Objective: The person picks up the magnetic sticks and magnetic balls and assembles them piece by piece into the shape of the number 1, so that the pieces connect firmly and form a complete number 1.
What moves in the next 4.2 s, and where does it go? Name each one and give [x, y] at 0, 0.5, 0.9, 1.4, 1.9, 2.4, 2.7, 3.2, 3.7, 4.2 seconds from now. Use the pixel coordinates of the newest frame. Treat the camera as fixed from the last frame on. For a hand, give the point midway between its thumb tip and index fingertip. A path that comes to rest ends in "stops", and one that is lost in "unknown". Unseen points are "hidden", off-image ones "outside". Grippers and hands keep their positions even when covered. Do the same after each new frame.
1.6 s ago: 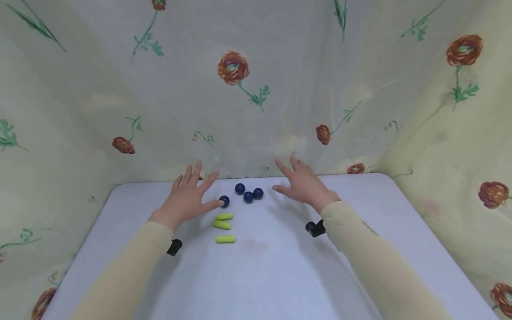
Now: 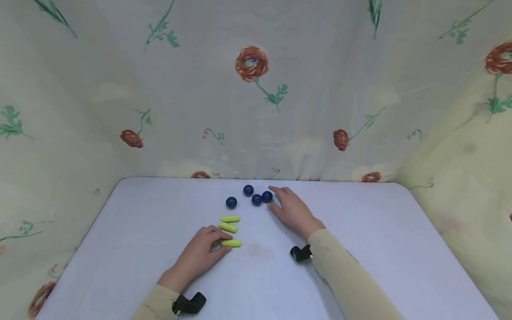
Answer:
dark blue magnetic ball: [267, 196] [267, 196] [274, 201] [278, 215] [281, 226] [281, 225] [279, 227] [276, 229] [274, 229] [267, 229]
yellow-green magnetic stick: [231, 243] [230, 243] [230, 243] [230, 243] [230, 242] [231, 243] [230, 244] [230, 244] [245, 245] [249, 244]
left hand: [239, 238] [238, 238] [238, 238] [238, 238] [238, 238] [238, 238] [238, 239] [239, 240] [253, 241] [257, 240]
right hand: [273, 194] [269, 194] [274, 198] [279, 211] [282, 220] [284, 221] [283, 223] [280, 226] [278, 225] [272, 225]

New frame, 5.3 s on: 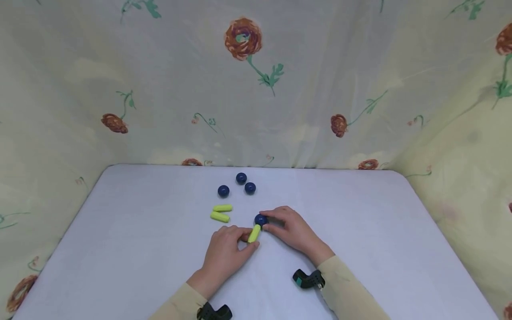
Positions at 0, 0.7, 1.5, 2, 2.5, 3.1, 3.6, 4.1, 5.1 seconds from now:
dark blue magnetic ball: [223, 191] [223, 191] [223, 191] [223, 191] [223, 190] [219, 191] [215, 192] [218, 198] [229, 223]
left hand: [261, 232] [263, 232] [242, 215] [227, 189] [232, 187] [229, 189] [225, 190] [228, 195] [239, 219]

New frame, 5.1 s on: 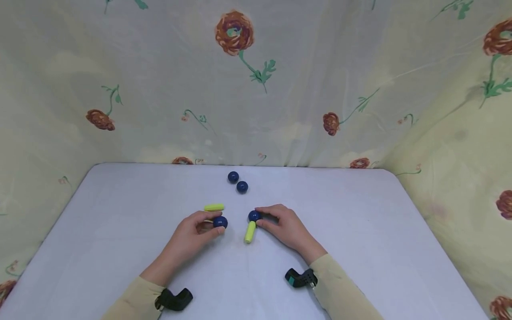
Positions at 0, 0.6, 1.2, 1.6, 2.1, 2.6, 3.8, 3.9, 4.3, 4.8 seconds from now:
dark blue magnetic ball: [220, 222] [227, 235] [233, 243] [236, 247] [240, 248] [242, 247] [245, 244] stops
left hand: [231, 218] [239, 228] [242, 238] [244, 243] [248, 243] [250, 242] [252, 239] [252, 239] [252, 239] [247, 234]

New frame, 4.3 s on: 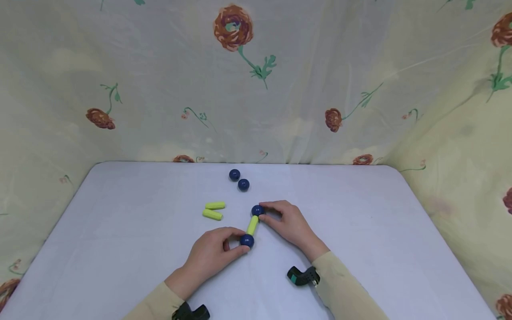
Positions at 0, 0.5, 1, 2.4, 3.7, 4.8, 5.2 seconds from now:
yellow-green magnetic stick: [253, 226] [254, 224] [254, 223] [259, 217] hidden [258, 216] [258, 216]
dark blue magnetic ball: [247, 241] [248, 239] [249, 238] [252, 232] [248, 229] stops
yellow-green magnetic stick: [213, 214] [213, 214] [213, 214] [214, 222] [217, 231] [231, 242] [231, 242]
left hand: [253, 237] [249, 232] [223, 216] [222, 218] [228, 226] [241, 237] [242, 237]

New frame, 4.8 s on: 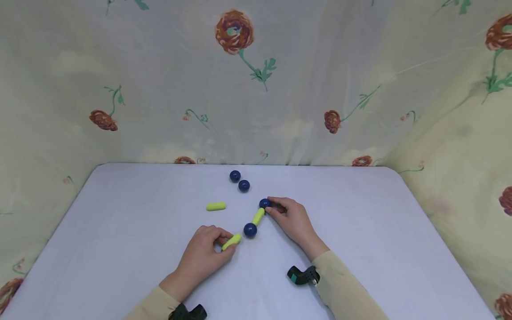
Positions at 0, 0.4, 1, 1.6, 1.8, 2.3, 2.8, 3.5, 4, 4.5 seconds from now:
left hand: [241, 237] [242, 237] [244, 235] [244, 235] [244, 234] [244, 234] [244, 234] [244, 233] [244, 234] [234, 212]
right hand: [271, 201] [271, 201] [271, 201] [271, 202] [272, 201] [274, 201] [256, 221] stops

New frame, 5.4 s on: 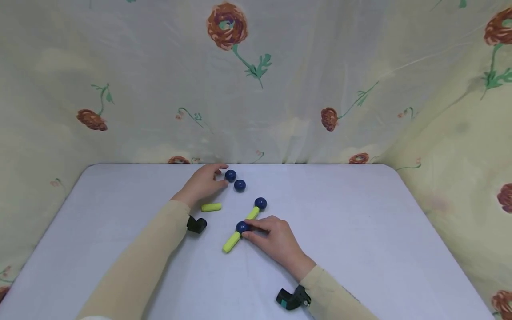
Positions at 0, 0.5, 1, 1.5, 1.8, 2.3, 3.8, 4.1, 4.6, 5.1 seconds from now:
dark blue magnetic ball: [230, 176] [229, 175] [218, 174] [206, 183] [202, 193] [200, 216] [212, 249] [214, 254] [217, 255] [220, 256]
left hand: [235, 174] [238, 174] [228, 174] [218, 182] [214, 191] [212, 214] [222, 245] [224, 248] [227, 250] [229, 251]

